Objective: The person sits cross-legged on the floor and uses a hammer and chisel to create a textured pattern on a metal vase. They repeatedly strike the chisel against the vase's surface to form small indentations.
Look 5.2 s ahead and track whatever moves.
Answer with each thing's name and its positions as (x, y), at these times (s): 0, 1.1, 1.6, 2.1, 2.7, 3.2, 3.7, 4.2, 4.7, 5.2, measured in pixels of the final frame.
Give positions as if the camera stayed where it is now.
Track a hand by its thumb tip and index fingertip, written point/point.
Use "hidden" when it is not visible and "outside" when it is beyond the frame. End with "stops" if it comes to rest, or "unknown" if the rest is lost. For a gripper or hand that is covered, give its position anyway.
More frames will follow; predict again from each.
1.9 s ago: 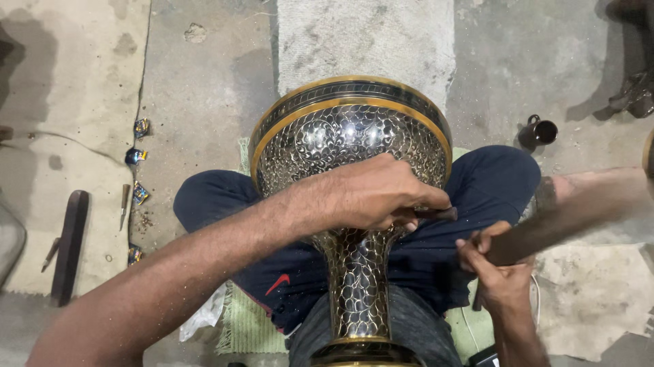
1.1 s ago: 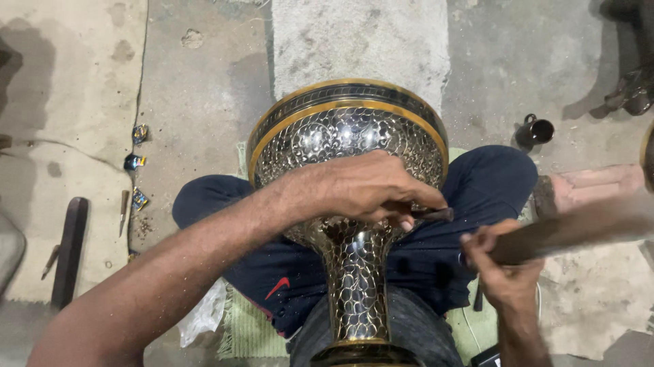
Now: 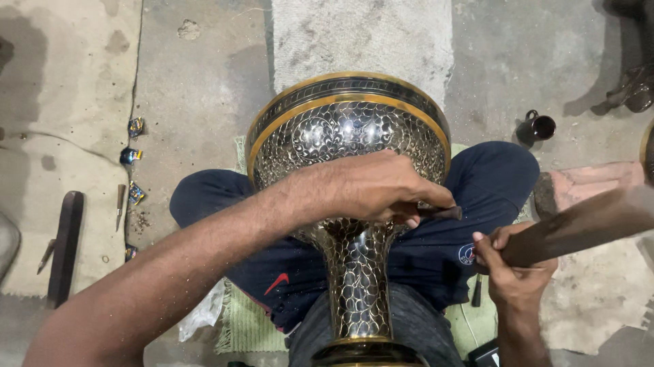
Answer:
small metal chisel: (439, 212) (333, 189) (353, 202) (350, 207) (342, 212) (341, 216) (343, 215) (351, 218) (362, 209) (358, 210)
wooden mallet stick: (577, 227) (535, 154) (465, 112) (406, 140) (405, 114) (378, 135) (393, 148) (391, 171) (423, 145) (406, 160)
left hand: (426, 227)/(457, 209) (339, 214)/(338, 176) (368, 218)/(355, 186) (366, 222)/(355, 198) (359, 225)/(346, 209) (357, 229)/(346, 209) (357, 230)/(346, 208) (359, 231)/(350, 209) (371, 226)/(361, 190) (370, 227)/(362, 203)
right hand: (484, 239)/(505, 245) (508, 215)/(514, 199) (509, 148)/(505, 120) (470, 119)/(449, 104) (453, 129)/(441, 122) (475, 150)/(457, 129) (469, 152)/(458, 139) (482, 169)/(449, 151) (504, 142)/(494, 128) (492, 156)/(455, 122)

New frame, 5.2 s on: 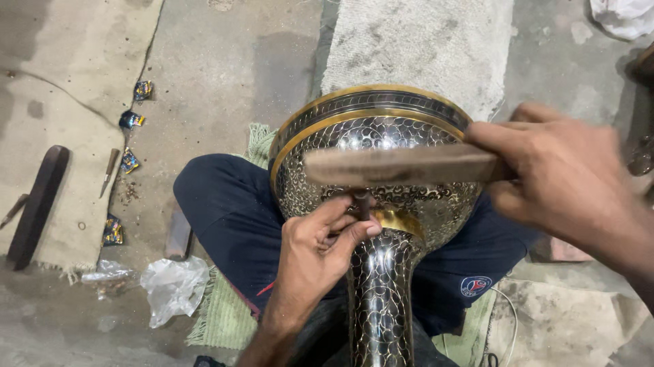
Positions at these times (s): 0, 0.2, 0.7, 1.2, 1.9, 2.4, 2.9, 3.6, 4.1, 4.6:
small metal chisel: (363, 206) (363, 206) (363, 210) (362, 206) (374, 201) (379, 195) (374, 196) (378, 197) (376, 201) (359, 193)
wooden mallet stick: (414, 166) (407, 164) (398, 174) (406, 144) (412, 136) (419, 123) (436, 141) (428, 131) (415, 169) (442, 154)
left hand: (372, 225)/(367, 200) (370, 225)/(366, 200) (369, 227)/(368, 203) (370, 224)/(369, 209) (380, 219)/(381, 187) (381, 214)/(378, 177) (380, 214)/(375, 195) (380, 214)/(382, 198) (377, 219)/(376, 196) (366, 206)/(370, 191)
right hand: (498, 177)/(469, 139) (492, 183)/(466, 152) (483, 183)/(464, 165) (482, 181)/(470, 170) (495, 174)/(484, 150) (476, 171)/(464, 156) (495, 178)/(474, 163) (493, 186)/(467, 159) (483, 193)/(469, 173) (495, 207)/(484, 192)

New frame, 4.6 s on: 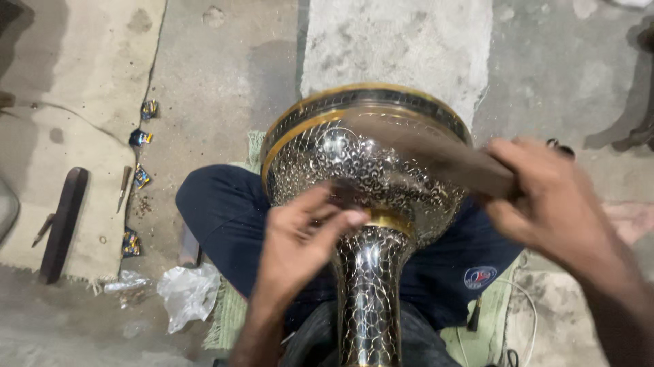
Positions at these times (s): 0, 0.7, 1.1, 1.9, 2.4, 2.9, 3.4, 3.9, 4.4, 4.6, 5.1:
small metal chisel: (345, 198) (356, 178) (391, 190) (385, 203) (386, 204) (389, 202) (386, 207) (389, 207) (386, 208) (392, 204) (395, 210)
wooden mallet stick: (434, 151) (513, 268) (495, 215) (457, 192) (461, 168) (458, 177) (439, 189) (510, 143) (442, 183) (453, 164) (461, 194)
left hand: (353, 211)/(357, 195) (358, 207)/(367, 166) (386, 213)/(396, 174) (371, 216)/(392, 186) (384, 224)/(396, 187) (378, 224)/(388, 191) (377, 228)/(389, 196) (377, 226)/(391, 198) (377, 229)/(393, 199) (380, 235)/(394, 194) (380, 234)/(396, 208)
right hand: (493, 202)/(480, 187) (511, 356)/(456, 337) (461, 315)/(454, 247) (507, 245)/(503, 173) (491, 236)/(485, 173) (476, 238)/(481, 187) (475, 229)/(472, 182) (481, 227)/(468, 178) (479, 220)/(471, 171) (472, 224)/(474, 169) (474, 235)/(478, 194)

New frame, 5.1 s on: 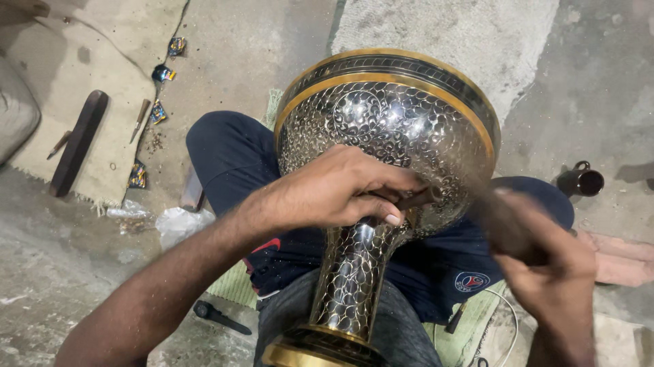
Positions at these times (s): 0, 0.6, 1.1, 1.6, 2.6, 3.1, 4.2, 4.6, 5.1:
small metal chisel: (418, 199) (407, 195) (410, 194) (407, 197) (402, 201) (333, 156) (376, 186) (382, 194) (381, 187)
wooden mallet stick: (490, 199) (508, 179) (496, 175) (515, 201) (549, 209) (581, 218) (481, 150) (468, 137) (472, 161)
left hand: (396, 220)/(419, 197) (392, 217)/(421, 179) (394, 219)/(418, 181) (394, 222)/(414, 192) (389, 222)/(415, 192) (348, 172)/(356, 152) (381, 201)/(380, 175) (384, 202)/(391, 177) (381, 202)/(382, 174)
right hand: (493, 244)/(510, 202) (497, 256)/(515, 191) (482, 247)/(506, 203) (486, 248)/(496, 194) (504, 252)/(513, 198) (501, 245)/(531, 225) (564, 167)/(556, 143) (567, 183)/(552, 155) (542, 195)/(541, 166)

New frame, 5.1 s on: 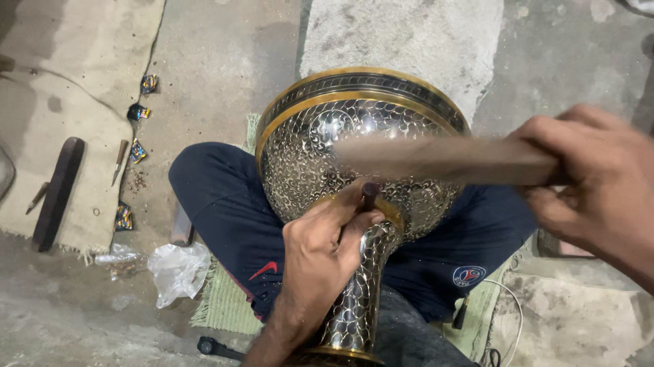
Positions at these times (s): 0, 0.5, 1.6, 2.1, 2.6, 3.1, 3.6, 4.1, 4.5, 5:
wooden mallet stick: (450, 160) (441, 166) (433, 163) (547, 65) (436, 151) (435, 154) (459, 142) (397, 163) (404, 162) (434, 139)
left hand: (369, 212)/(366, 185) (371, 210)/(372, 180) (369, 214)/(371, 189) (375, 208)/(367, 170) (375, 211)/(364, 174) (369, 210)/(358, 182) (369, 210)/(364, 181) (372, 208)/(364, 180) (365, 210)/(364, 185) (381, 216)/(376, 181)
right hand: (519, 184)/(513, 157) (525, 180)/(505, 154) (515, 162)/(498, 146) (513, 171)/(500, 144) (518, 168)/(505, 145) (512, 174)/(491, 157) (489, 176)/(482, 163) (481, 178)/(450, 146) (479, 173)/(458, 155) (515, 163)/(496, 144)

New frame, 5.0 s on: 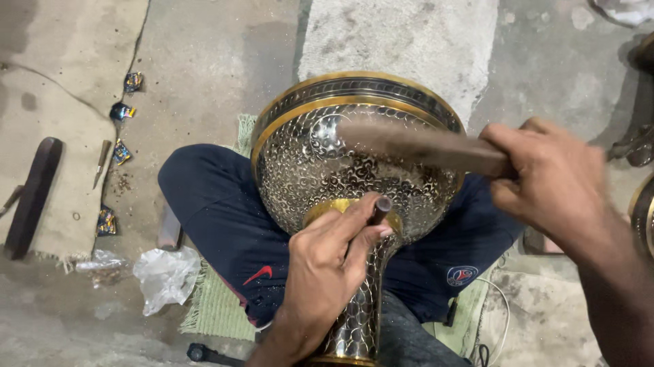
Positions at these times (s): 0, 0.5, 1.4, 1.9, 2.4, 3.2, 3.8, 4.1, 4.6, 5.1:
small metal chisel: (379, 211) (372, 209) (429, 222) (426, 223) (425, 228) (427, 233) (433, 240) (435, 242) (436, 247) (436, 252)
wooden mallet stick: (429, 147) (437, 177) (462, 223) (531, 228) (473, 235) (499, 242) (536, 258) (450, 237) (505, 271) (452, 253)
left hand: (382, 227)/(378, 192) (371, 216)/(373, 203) (411, 229)/(441, 210) (416, 242)/(438, 212) (416, 241)/(435, 217) (416, 246)/(437, 224) (418, 250)/(446, 234) (420, 252)/(448, 238) (415, 260)/(448, 241) (416, 263)/(448, 247)
right hand: (507, 171)/(489, 153) (526, 190)/(512, 172) (434, 276)/(440, 259) (446, 275)/(455, 267) (447, 272)/(456, 264) (449, 270)/(459, 263) (449, 270)/(467, 260) (423, 280)/(434, 268) (425, 278)/(440, 279) (422, 280)/(434, 278)

